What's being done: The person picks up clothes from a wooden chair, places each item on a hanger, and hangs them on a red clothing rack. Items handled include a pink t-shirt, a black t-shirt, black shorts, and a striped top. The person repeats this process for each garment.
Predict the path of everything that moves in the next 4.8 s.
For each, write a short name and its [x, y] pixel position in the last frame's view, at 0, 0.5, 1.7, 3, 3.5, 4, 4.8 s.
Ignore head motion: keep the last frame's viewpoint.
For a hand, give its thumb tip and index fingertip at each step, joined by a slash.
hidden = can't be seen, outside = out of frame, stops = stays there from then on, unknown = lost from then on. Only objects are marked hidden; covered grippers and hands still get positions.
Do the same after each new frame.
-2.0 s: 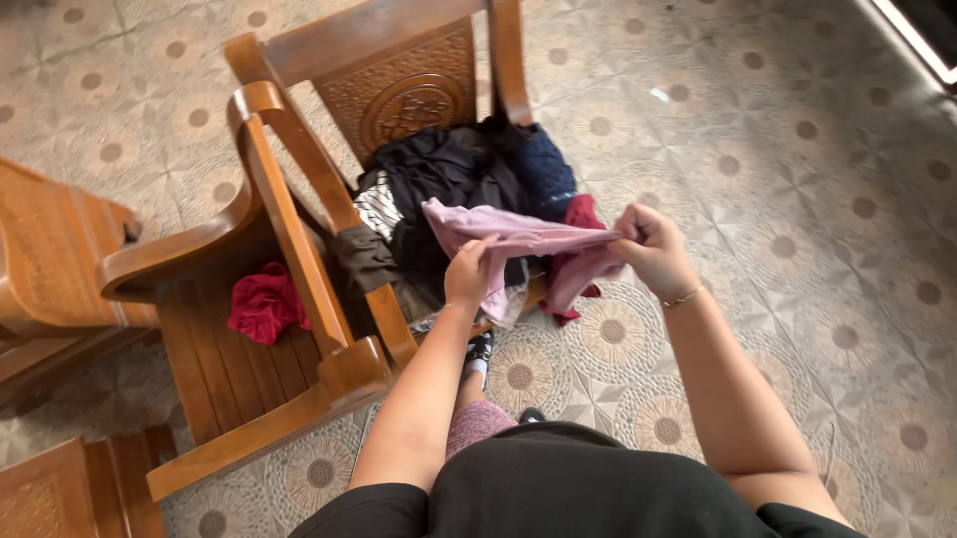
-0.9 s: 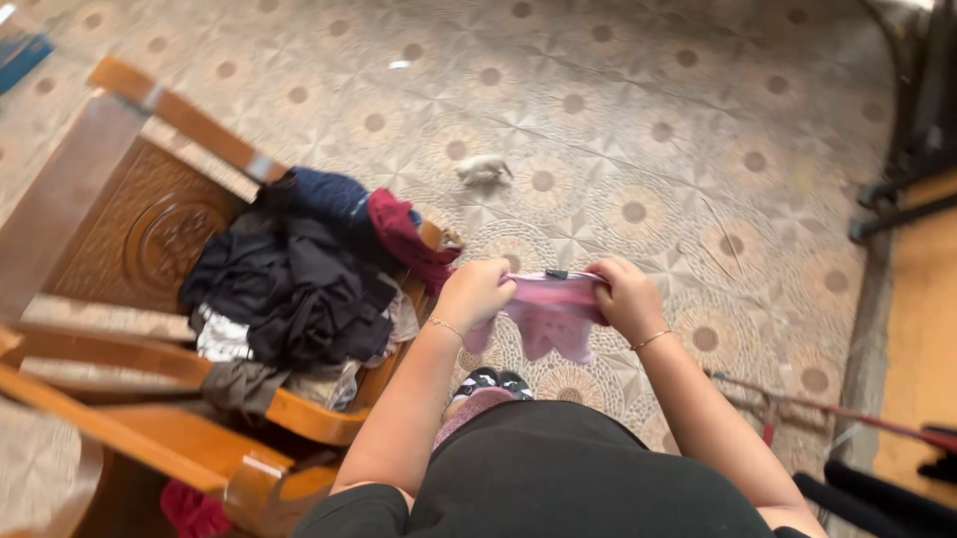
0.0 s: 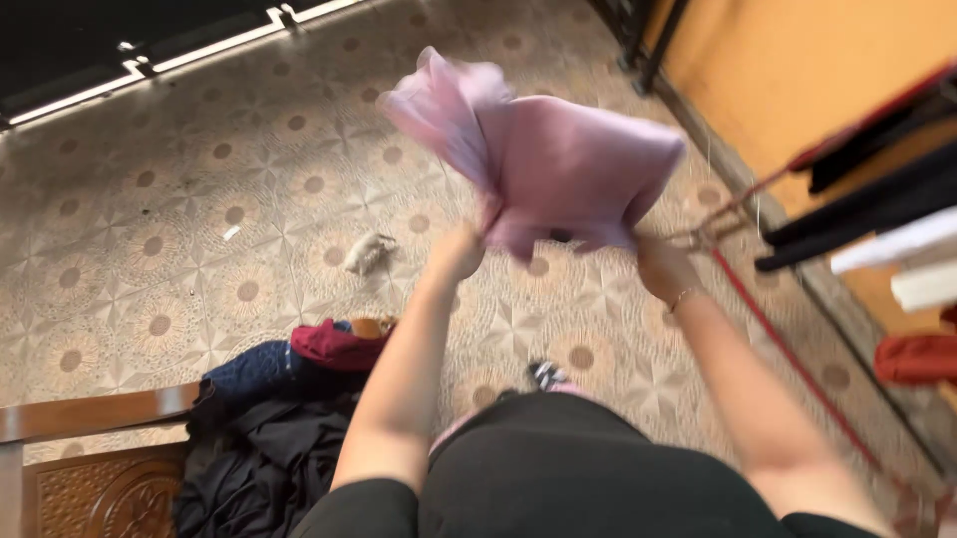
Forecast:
pink t-shirt: [553, 167] [629, 303] [907, 294] [816, 253] [821, 256] [823, 241] [812, 251]
left hand: [487, 245]/[475, 244] [593, 212]/[606, 217] [786, 224]/[770, 226] [861, 215]/[863, 228] [878, 222]/[882, 239] [886, 214]/[883, 231] [877, 214]/[877, 228]
right hand: [641, 248]/[637, 236] [777, 274]/[747, 241] [939, 390]/[916, 370] outside outside outside outside

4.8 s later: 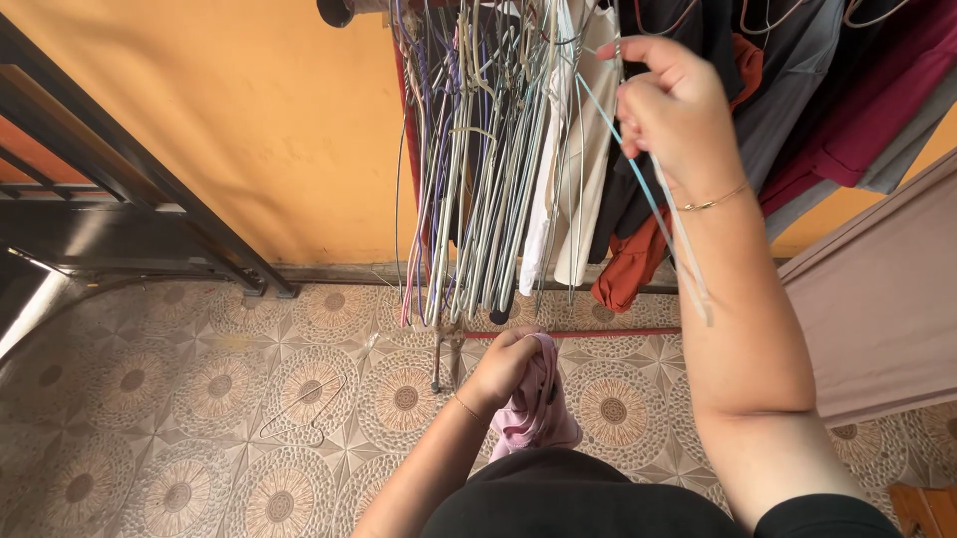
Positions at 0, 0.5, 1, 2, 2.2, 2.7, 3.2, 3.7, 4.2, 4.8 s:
pink t-shirt: [538, 407] [534, 397] [538, 401] [550, 389] [569, 381] [671, 392] [787, 425] [831, 452] [943, 536] outside
pale blue wire hanger: [658, 179] [670, 169] [653, 170] [743, 260] [841, 243] outside [923, 444] [949, 469] outside outside
left hand: [537, 341]/[548, 352] [538, 342]/[554, 354] [545, 342]/[560, 353] [568, 329]/[585, 332] [604, 317]/[611, 331] [716, 303]/[713, 319] [813, 325]/[800, 341] [785, 331]/[775, 353] [894, 409]/[823, 422] [886, 413]/[868, 401]
right hand: [636, 101]/[600, 56] [646, 89]/[630, 65] [626, 81]/[618, 66] [735, 243]/[753, 259] [867, 275]/[845, 308] outside [917, 468]/[909, 445] outside/[944, 467] outside outside

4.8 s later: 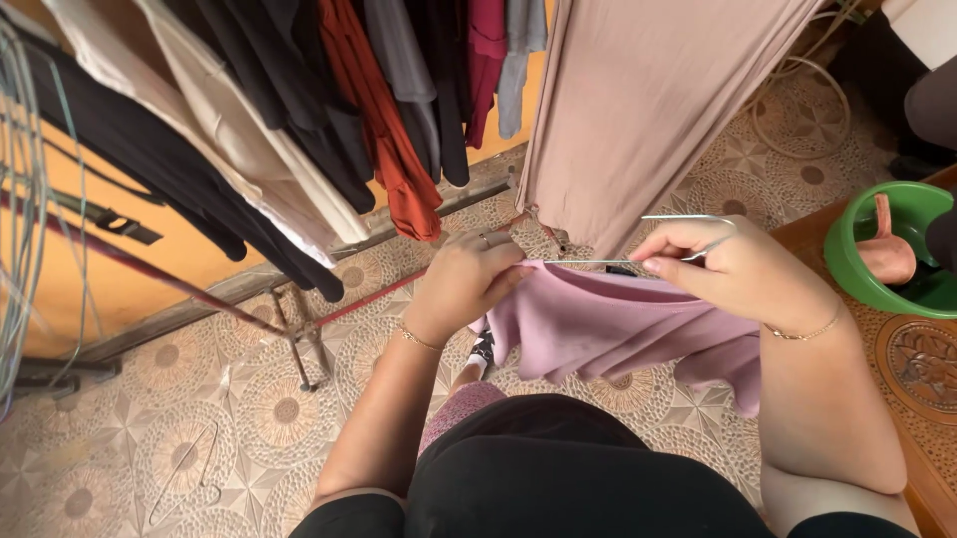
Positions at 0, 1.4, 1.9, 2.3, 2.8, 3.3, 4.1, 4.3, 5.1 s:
pink t-shirt: [613, 326] [511, 213] [501, 211] [490, 207] [497, 195] [516, 180] [542, 152] [543, 144] [531, 162]
pale blue wire hanger: [628, 263] [529, 168] [532, 150] [516, 155] [522, 158] [526, 145] [532, 83] [519, 72] [538, 110]
left hand: [523, 271]/[511, 267] [441, 117]/[399, 126] [440, 104]/[407, 114] [436, 104]/[399, 106] [436, 100]/[399, 99] [439, 99]/[409, 105] [431, 83]/[407, 108] [417, 77]/[399, 98] [429, 80]/[402, 96]
right hand: [659, 268]/[638, 263] [616, 245]/[610, 252] [594, 258]/[587, 282] [584, 274]/[568, 284] [581, 252]/[590, 249] [637, 220]/[637, 227] [673, 153]/[698, 150] [719, 159]/[727, 152] [632, 188]/[636, 203]

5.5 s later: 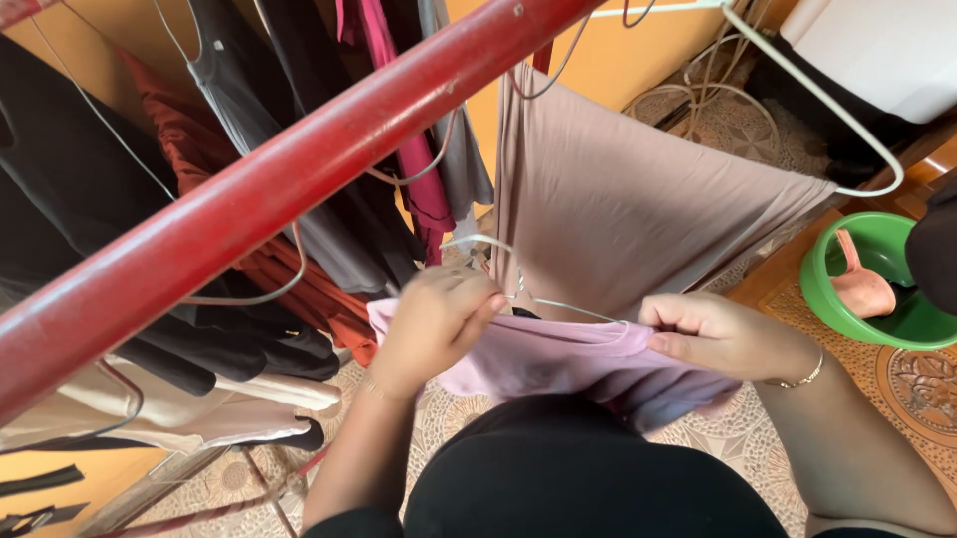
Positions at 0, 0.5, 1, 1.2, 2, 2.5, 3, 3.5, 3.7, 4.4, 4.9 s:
pink t-shirt: [568, 362] [576, 350] [565, 331] [566, 331] [597, 340] [602, 307] [597, 240] [579, 240] [582, 241] [578, 227] [565, 216]
pale blue wire hanger: [520, 297] [540, 310] [519, 268] [505, 263] [664, 243] [701, 175] [677, 20] [606, 47] [614, 47] [646, 20] [646, 20]
left hand: [468, 297]/[439, 309] [533, 314]/[501, 323] [507, 268]/[491, 282] [493, 263]/[485, 271] [431, 234]/[424, 246] [428, 176]/[424, 142] [454, 130]/[461, 114] [449, 138]/[453, 121] [445, 134]/[446, 118] [466, 212]/[458, 188] [476, 287]/[464, 282]
right hand: [665, 341]/[665, 345] [656, 341]/[653, 325] [680, 310]/[689, 289] [731, 300]/[734, 308] [789, 330]/[773, 305] [817, 315]/[799, 271] [799, 200]/[785, 148] [712, 204]/[693, 168] [720, 209]/[702, 171] [680, 279]/[703, 259] [602, 369]/[637, 350]

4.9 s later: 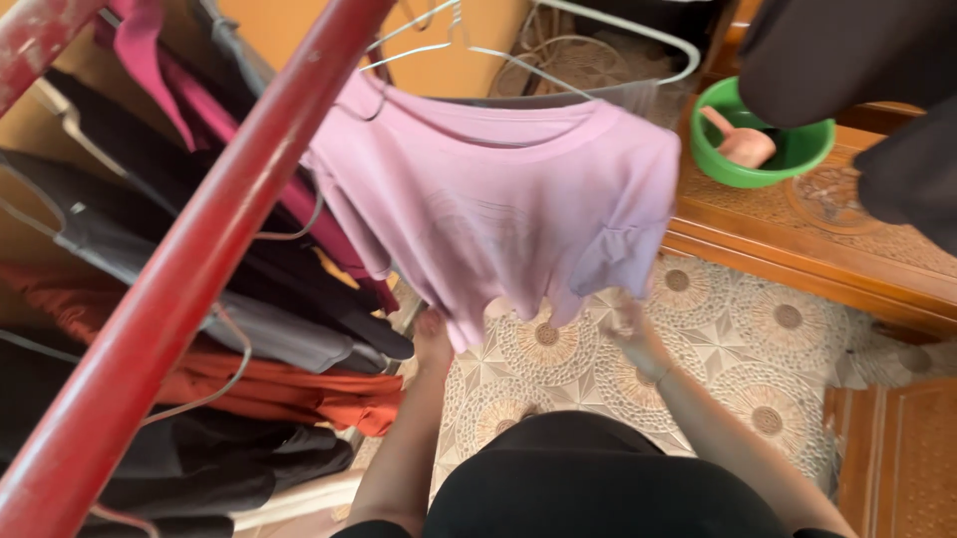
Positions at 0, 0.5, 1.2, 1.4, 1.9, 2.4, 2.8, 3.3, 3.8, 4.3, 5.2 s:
pink t-shirt: [493, 209] [431, 165] stops
left hand: [450, 309]/[437, 309] [696, 399]/[734, 350] outside outside outside outside outside outside outside outside outside
right hand: [592, 327]/[614, 295] [674, 396]/[716, 347] outside outside outside outside outside outside outside outside outside

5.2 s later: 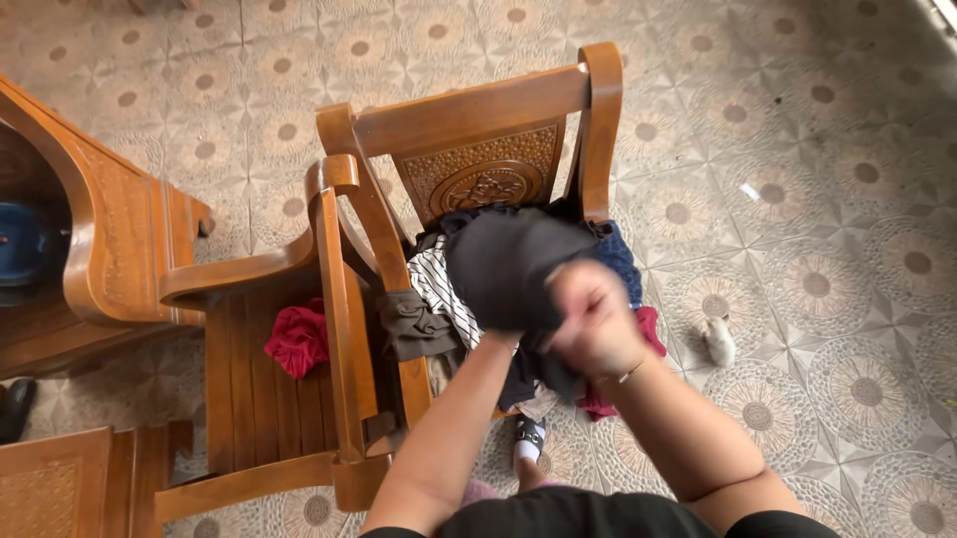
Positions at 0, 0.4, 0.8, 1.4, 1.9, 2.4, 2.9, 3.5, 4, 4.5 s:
black shorts: [516, 276] [573, 270] [581, 373] [632, 422] [775, 479] outside outside outside outside outside
left hand: [563, 295]/[536, 277] [536, 266]/[545, 244] [645, 390]/[674, 356] [658, 412]/[726, 439] [912, 338]/[885, 386] outside outside outside outside outside
right hand: [546, 342]/[568, 321] [809, 281]/[827, 270] [635, 476]/[645, 415] [695, 505]/[731, 441] outside outside outside outside outside unknown

